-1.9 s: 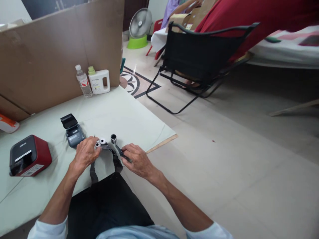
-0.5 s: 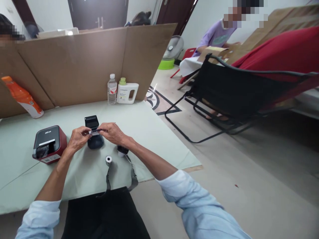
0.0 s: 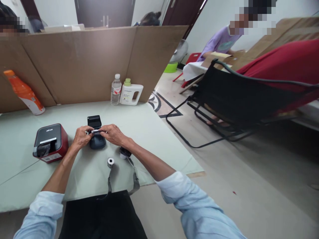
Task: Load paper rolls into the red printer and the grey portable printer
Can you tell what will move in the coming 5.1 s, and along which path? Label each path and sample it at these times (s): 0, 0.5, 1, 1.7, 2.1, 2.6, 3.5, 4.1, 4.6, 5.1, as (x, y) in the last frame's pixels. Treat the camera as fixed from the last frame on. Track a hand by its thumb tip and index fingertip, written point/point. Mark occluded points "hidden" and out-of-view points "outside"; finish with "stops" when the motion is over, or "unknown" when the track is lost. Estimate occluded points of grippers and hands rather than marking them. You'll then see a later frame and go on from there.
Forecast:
left hand: (92, 133)/(94, 131) (90, 136)/(96, 134) (93, 138)/(97, 138) (94, 137)/(96, 138) (94, 136)/(95, 140) (89, 122)/(86, 116) (89, 139)/(95, 135) (94, 148)/(93, 136) stops
right hand: (101, 132)/(96, 133) (100, 136)/(97, 137) (98, 139)/(97, 139) (97, 137)/(98, 138) (95, 137)/(96, 138) (95, 139)/(97, 141) (96, 142)/(97, 145) (96, 144)/(98, 146) (97, 143)/(95, 144) (96, 146)/(95, 143)

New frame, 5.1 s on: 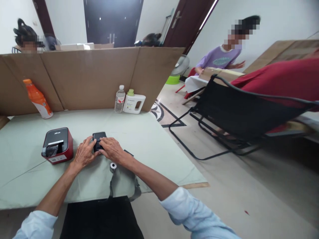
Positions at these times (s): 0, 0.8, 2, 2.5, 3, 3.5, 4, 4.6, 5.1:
grey portable printer: (99, 142) (100, 142) (125, 132) (130, 136) stops
red printer with black lid: (58, 145) (58, 145) (58, 145) (58, 145) (57, 147) (96, 138) (102, 138) stops
left hand: (99, 151)/(97, 141) (98, 152)/(97, 140) (121, 142)/(121, 128) (100, 141)/(98, 126) (49, 147)/(51, 146) (92, 136)/(93, 134) (91, 155)/(90, 144) (92, 161)/(90, 149) (94, 148)/(95, 136)
right hand: (100, 150)/(99, 146) (106, 147)/(102, 142) (133, 136)/(131, 135) (135, 136)/(134, 131) (60, 143)/(61, 147) (102, 132)/(100, 140) (128, 139)/(124, 137) (143, 167)/(142, 157) (118, 147)/(115, 136)

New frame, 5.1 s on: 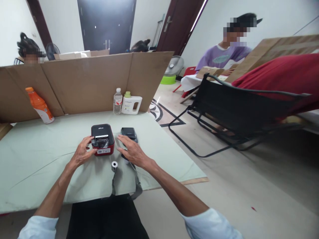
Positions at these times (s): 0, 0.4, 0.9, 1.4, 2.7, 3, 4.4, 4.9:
white paper roll with grey strip: (115, 165) (115, 165) (115, 165) (115, 165) (115, 165) (115, 165) (140, 151) (137, 151)
wide black paper roll: hidden hidden hidden hidden (100, 129) (106, 123) (124, 158) (125, 160)
left hand: (95, 149)/(95, 138) (95, 148)/(95, 140) (96, 148)/(95, 141) (95, 148)/(95, 142) (99, 135)/(100, 131) unknown
right hand: (118, 148)/(115, 137) (109, 148)/(107, 132) (107, 149)/(105, 137) (107, 149)/(105, 137) (99, 123)/(104, 127) (108, 117)/(112, 122) (140, 157)/(138, 150) (138, 155)/(135, 153)

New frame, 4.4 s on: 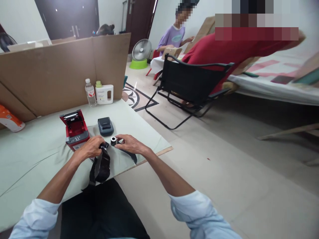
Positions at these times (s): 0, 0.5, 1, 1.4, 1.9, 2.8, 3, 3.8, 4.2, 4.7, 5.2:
white paper roll with grey strip: (114, 141) (111, 142) (109, 142) (110, 142) (109, 145) stops
wide black paper roll: (101, 151) (101, 153) (96, 157) (90, 162) (83, 164) (86, 164) (81, 163) (75, 151) (73, 133) (74, 135) (77, 135)
wide black paper strip with white end: (103, 169) (105, 169) (101, 172) (103, 169) (96, 172) stops
left hand: (98, 149)/(105, 146) (97, 152)/(105, 150) (102, 155)/(110, 151) (101, 153)/(107, 150) (75, 169)/(82, 159) (83, 169)/(88, 160) (81, 168)/(84, 159) (70, 157)/(74, 148) (68, 137)/(74, 130) (70, 136)/(75, 128) (71, 135)/(78, 132)
right hand: (115, 146)/(113, 140) (113, 145)/(111, 144) (110, 145)/(110, 145) (111, 145)/(110, 143) (111, 150)/(109, 149) (92, 166)/(90, 165) (89, 164)/(87, 160) (75, 152)/(76, 146) (76, 143)/(77, 135) (77, 143)/(78, 141) (77, 146)/(76, 144)

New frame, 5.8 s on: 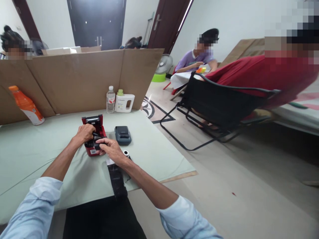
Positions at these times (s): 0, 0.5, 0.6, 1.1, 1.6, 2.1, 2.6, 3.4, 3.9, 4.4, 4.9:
left hand: (90, 135)/(96, 133) (90, 134)/(94, 132) (90, 135)/(94, 132) (80, 127)/(81, 123) (95, 136)/(99, 138) (82, 121)/(82, 113) (85, 139)/(88, 131) (88, 150)/(89, 137) stops
right hand: (97, 146)/(96, 143) (97, 145)/(96, 143) (97, 145)/(96, 143) (95, 152)/(93, 149) (95, 151)/(93, 148) (96, 153)/(94, 150) (97, 154)/(95, 152) (99, 156)/(96, 151) (104, 147)/(101, 135) (103, 150)/(101, 136) (102, 151)/(100, 137)

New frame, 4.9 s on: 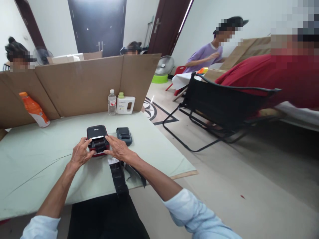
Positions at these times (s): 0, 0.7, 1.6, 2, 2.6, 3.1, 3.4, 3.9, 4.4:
grey portable printer: (124, 136) (124, 136) (124, 136) (124, 136) (124, 136) (125, 133) (110, 136) (102, 142) (105, 140)
red printer with black lid: (98, 140) (98, 141) (70, 145) (58, 149) stops
left hand: (93, 151)/(92, 140) (92, 151)/(90, 138) (64, 157)/(61, 143) (55, 160)/(50, 148) (93, 149)/(96, 140) (124, 142)/(123, 133) (109, 145)/(107, 134) (100, 148)/(95, 138) (99, 147)/(100, 141)
right hand: (105, 151)/(103, 138) (106, 152)/(104, 136) (73, 160)/(73, 139) (62, 165)/(61, 150) (131, 130)/(130, 126) (128, 133)/(128, 136) (115, 136)/(114, 139) (111, 140)/(109, 141) (114, 140)/(112, 141)

